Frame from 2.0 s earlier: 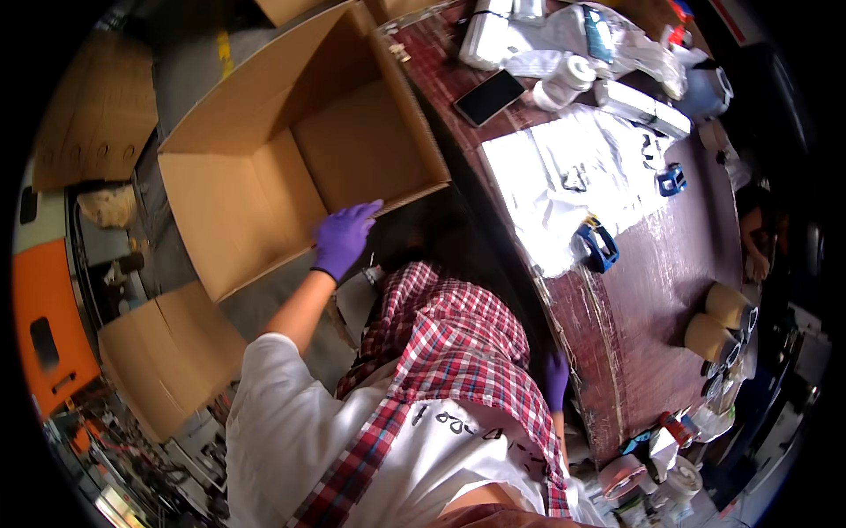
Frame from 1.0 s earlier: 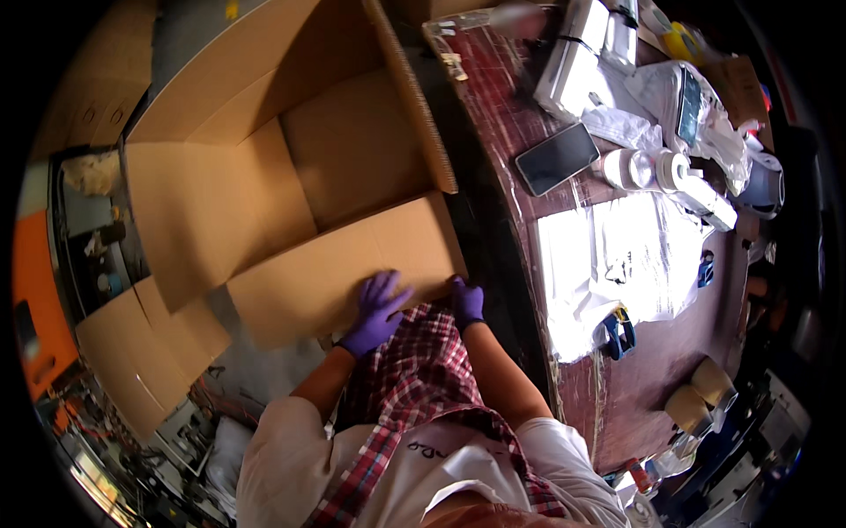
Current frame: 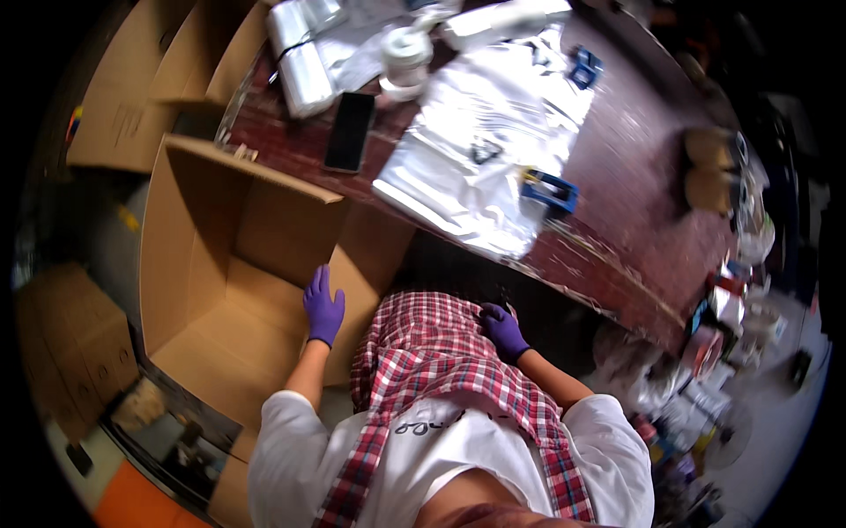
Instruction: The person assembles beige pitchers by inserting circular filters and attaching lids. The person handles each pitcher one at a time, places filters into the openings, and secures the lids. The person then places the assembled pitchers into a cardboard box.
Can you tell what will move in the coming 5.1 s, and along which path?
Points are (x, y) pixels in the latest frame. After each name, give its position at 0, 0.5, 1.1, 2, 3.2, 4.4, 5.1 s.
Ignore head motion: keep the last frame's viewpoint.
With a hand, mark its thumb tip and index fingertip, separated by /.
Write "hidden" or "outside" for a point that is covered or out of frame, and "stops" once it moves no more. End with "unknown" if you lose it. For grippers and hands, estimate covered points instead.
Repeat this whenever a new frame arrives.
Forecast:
open cardboard box: (258, 277) (296, 275) stops
beige pitcher with grey handle: (714, 148) (714, 148) (714, 148) (714, 148) (714, 148) (716, 144) (688, 218)
left hand: (340, 291)/(326, 268) (445, 359)/(459, 348) (407, 344)/(425, 336) (332, 325)/(328, 318) (368, 352)/(366, 349) (522, 265)/(520, 253) (487, 274)/(482, 266)
right hand: (485, 317)/(480, 307) (546, 398)/(549, 384) (524, 379)/(515, 365) (525, 437)/(518, 436) (575, 360)/(572, 355) (733, 151)/(745, 146) (703, 205)/(725, 191)

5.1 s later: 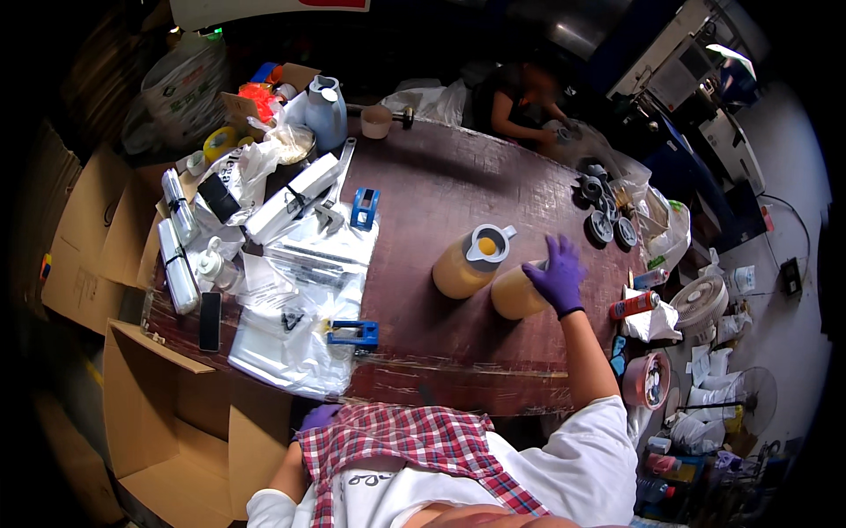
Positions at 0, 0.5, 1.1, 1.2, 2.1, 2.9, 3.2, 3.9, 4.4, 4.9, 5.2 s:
beige pitcher with grey handle: (469, 263) (469, 263) (458, 286) (448, 306) (461, 348) stops
beige pitcher with grey handle: (525, 290) (501, 343) (582, 309) stops
left hand: (342, 416)/(342, 410) (324, 462)/(330, 459) (316, 461)/(317, 452) (318, 459)/(319, 449) (280, 463)/(280, 454) (268, 454)/(272, 448) (294, 439)/(300, 431) (347, 439)/(356, 432) (413, 382)/(411, 353) (471, 400)/(464, 371) (485, 410)/(475, 391)
right hand: (528, 269)/(549, 238) (508, 350)/(526, 313) (448, 267)/(465, 240) (441, 297)/(449, 259) (355, 464)/(346, 453) (417, 402)/(424, 387) (429, 437)/(430, 427) (451, 471)/(451, 461) (456, 437)/(454, 427) (616, 415)/(619, 408) (632, 382)/(633, 384)

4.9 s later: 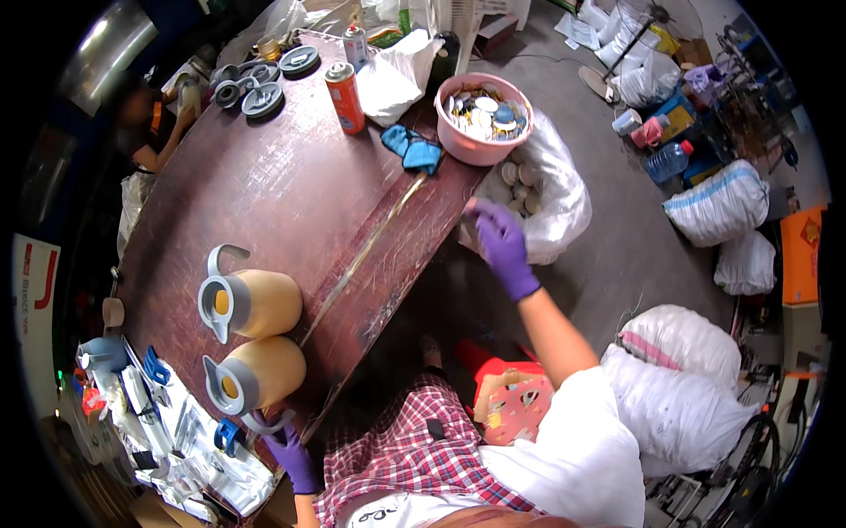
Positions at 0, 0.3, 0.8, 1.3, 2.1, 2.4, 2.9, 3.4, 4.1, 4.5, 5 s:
beige pitcher with grey handle: (258, 375) (258, 375) (258, 375) (258, 375) (258, 375) (258, 375) (258, 375) (258, 375) (244, 310) (243, 321) (211, 366)
round tag with gold string: hidden hidden (420, 180) (323, 380) (313, 307) (284, 315) (228, 331) (220, 338) (193, 347) (181, 312) hidden
left hand: (287, 422)/(259, 409) (310, 411)/(293, 401) (387, 350)/(399, 327) (306, 419)/(314, 409) (272, 344)/(277, 338) (225, 337)/(225, 322) (229, 348)/(214, 319) (222, 358)/(209, 338) (192, 343)/(183, 324) (185, 323)/(176, 303) (244, 437)/(237, 426)
right hand: (479, 221)/(469, 209) (481, 134)/(490, 130) (428, 176)/(420, 176) (329, 366)/(326, 362) (323, 298)/(325, 296) (235, 317)/(232, 309) (225, 329)/(222, 318) (224, 332)/(221, 322) (233, 329)/(225, 323) (235, 346)/(232, 341) (392, 211)/(383, 205)

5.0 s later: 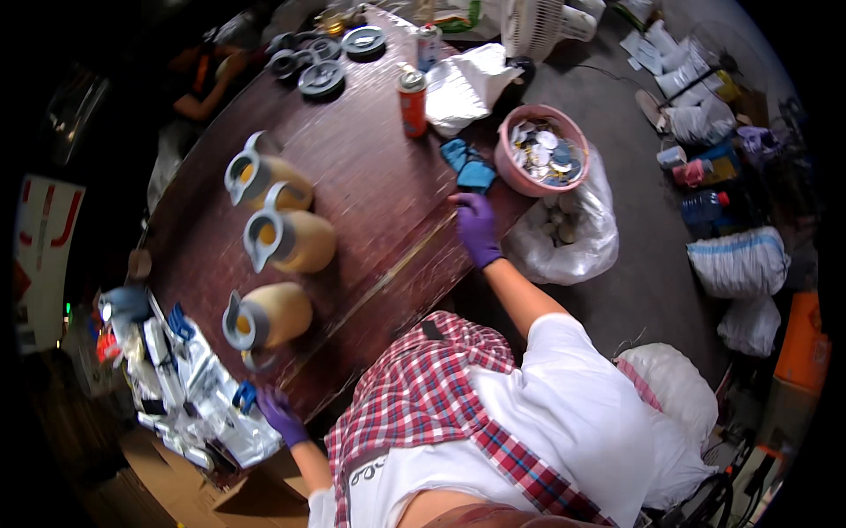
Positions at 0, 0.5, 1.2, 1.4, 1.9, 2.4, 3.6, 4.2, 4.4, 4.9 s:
beige pitcher with grey handle: (291, 242) (291, 242) (291, 242) (291, 242) (309, 255) (382, 294) (382, 294) (382, 294) (382, 294) (359, 306)
round tag with gold string: hidden hidden (366, 276) (359, 255) (370, 218) (361, 200) (374, 227) (400, 251) (364, 265) (329, 281)
left hand: (269, 394)/(263, 383) (352, 318)/(353, 303) (348, 271)/(352, 259) (272, 315)/(275, 314) (294, 239)/(279, 220) (338, 214)/(344, 205) (318, 289)/(321, 285) (358, 310)/(359, 308) (352, 291)/(352, 273) (323, 293)/(328, 284)
right hand: (454, 208)/(447, 202) (551, 140)/(548, 132) (376, 273)/(376, 278) (361, 257)/(361, 262) (370, 222)/(364, 213) (366, 201)/(356, 197) (385, 229)/(379, 224) (401, 253)/(394, 247) (380, 264)/(370, 256) (369, 299)/(359, 264)

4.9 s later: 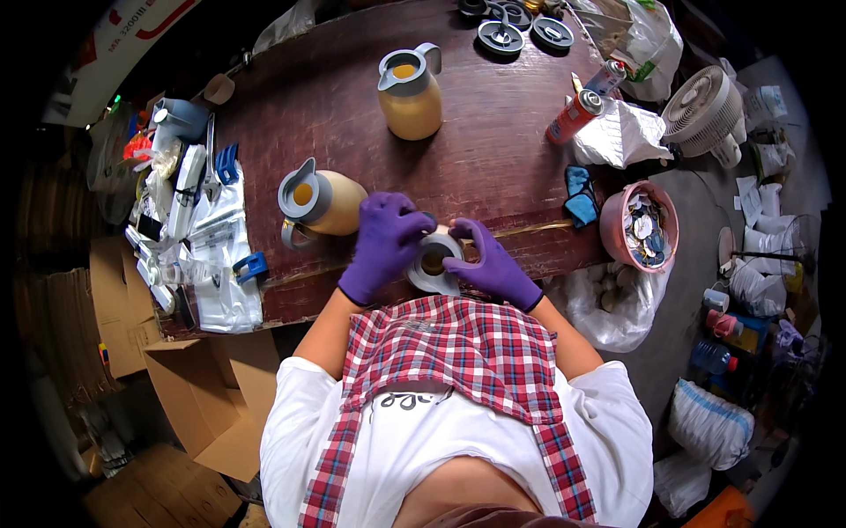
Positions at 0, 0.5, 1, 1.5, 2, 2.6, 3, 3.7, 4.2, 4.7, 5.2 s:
beige pitcher with grey handle: (438, 260) (437, 259) (435, 259) (426, 263) (426, 263) (426, 263) (426, 263) (426, 263) (419, 259) (381, 250) (405, 253)
round tag with gold string: (428, 222) (381, 218) (383, 211) (408, 209) (394, 222) (388, 233) (397, 236) (391, 227) (386, 288) hidden hidden
left hand: (414, 228)/(427, 224) (375, 226)/(380, 220) (372, 222)/(366, 212) (402, 217)/(395, 199) (390, 227)/(385, 212) (377, 231)/(366, 223) (388, 234)/(377, 229) (378, 231)/(369, 223) (377, 296)/(388, 266) (337, 249)/(335, 229) (377, 245)/(355, 215)
right hand: (449, 259)/(458, 223) (445, 260)/(454, 229) (443, 256)/(452, 227) (425, 215)/(413, 193) (405, 229)/(395, 205) (407, 215)/(404, 213) (397, 237)/(388, 231) (413, 233)/(408, 225) (429, 262)/(421, 233) (572, 273)/(571, 264) (571, 280)/(574, 273)

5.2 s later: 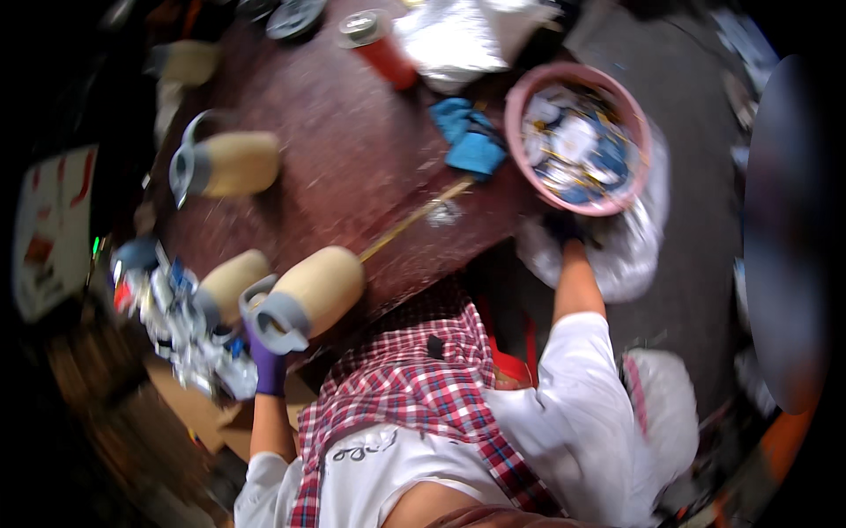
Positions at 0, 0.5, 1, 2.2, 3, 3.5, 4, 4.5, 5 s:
beige pitcher with grey handle: (311, 297) (336, 298) (286, 385) (272, 399) (244, 386) (233, 328) stops
beige pitcher lid: hidden (556, 255) (246, 413) (239, 413) (217, 364) (206, 336) (201, 340) (196, 345) (196, 345)
left hand: (277, 309)/(255, 288) (307, 315)/(305, 300) (277, 369)/(267, 349) (266, 394)/(256, 380) (257, 400)/(252, 388) (251, 355)/(246, 350) (264, 361)/(247, 354) (249, 333)/(218, 334) (270, 327)/(248, 321)
right hand: (553, 214)/(555, 202) (580, 243)/(587, 230) (279, 354)/(246, 333) (247, 366)/(234, 351) (255, 339)/(243, 327) (539, 249)/(538, 237) (597, 213)/(599, 196) (599, 233)/(608, 208) (598, 234)/(604, 222)

